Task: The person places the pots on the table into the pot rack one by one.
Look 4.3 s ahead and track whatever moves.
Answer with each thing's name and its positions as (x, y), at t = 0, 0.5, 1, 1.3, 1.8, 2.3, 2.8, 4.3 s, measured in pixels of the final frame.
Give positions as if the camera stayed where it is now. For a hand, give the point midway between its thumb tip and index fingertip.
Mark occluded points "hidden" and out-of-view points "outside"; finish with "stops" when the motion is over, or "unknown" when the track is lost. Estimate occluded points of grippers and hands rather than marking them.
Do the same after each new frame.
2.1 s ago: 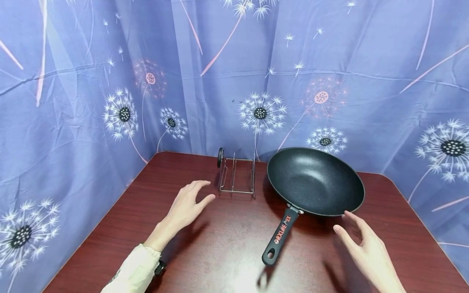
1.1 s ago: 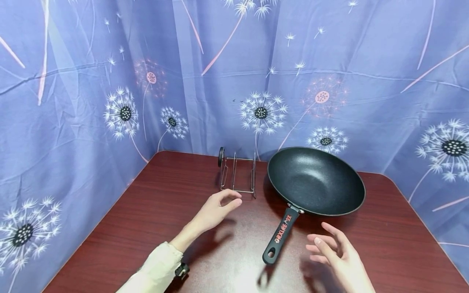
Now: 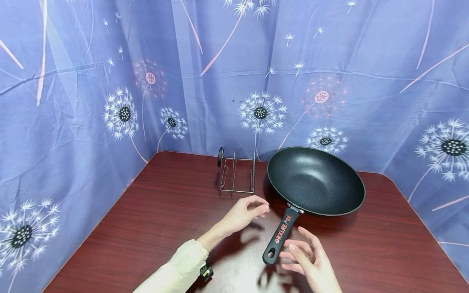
black wok with long handle: (312, 185) (312, 185) (312, 185) (312, 185) (313, 185) (313, 184) (313, 184) (316, 173)
left hand: (270, 207) (281, 211) (289, 212) (290, 210) (295, 210) (297, 210) (300, 212) (304, 205)
right hand: (297, 235) (292, 239) (288, 238) (285, 235) (283, 232) (283, 232) (288, 234) (295, 231)

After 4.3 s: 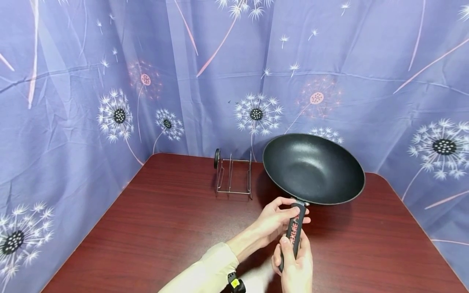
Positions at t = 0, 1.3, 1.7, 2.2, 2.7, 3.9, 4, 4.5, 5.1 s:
black wok with long handle: (311, 173) (301, 151) (296, 143) (293, 131) (283, 123) (254, 116) (253, 116) (249, 110) (240, 104)
left hand: (300, 205) (292, 193) (289, 190) (287, 187) (288, 187) (276, 186) (275, 187) (276, 186) (269, 183)
right hand: (292, 232) (289, 229) (289, 230) (284, 233) (284, 234) (276, 225) (275, 225) (275, 226) (271, 224)

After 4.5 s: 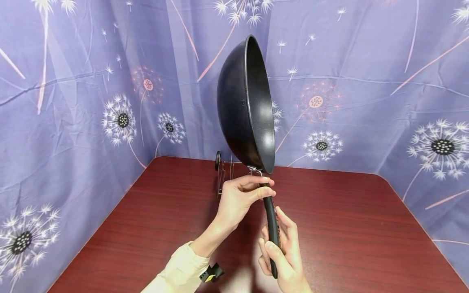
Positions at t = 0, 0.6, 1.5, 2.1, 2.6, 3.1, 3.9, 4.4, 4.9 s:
black wok with long handle: (248, 113) (239, 107) (241, 119) (243, 126) (245, 132) (249, 137) (256, 144) (258, 151) (258, 153)
left hand: (275, 186) (267, 183) (264, 185) (265, 187) (266, 188) (267, 191) (270, 196) (269, 199) (269, 199)
right hand: (274, 225) (270, 223) (267, 222) (268, 224) (268, 225) (269, 226) (269, 232) stops

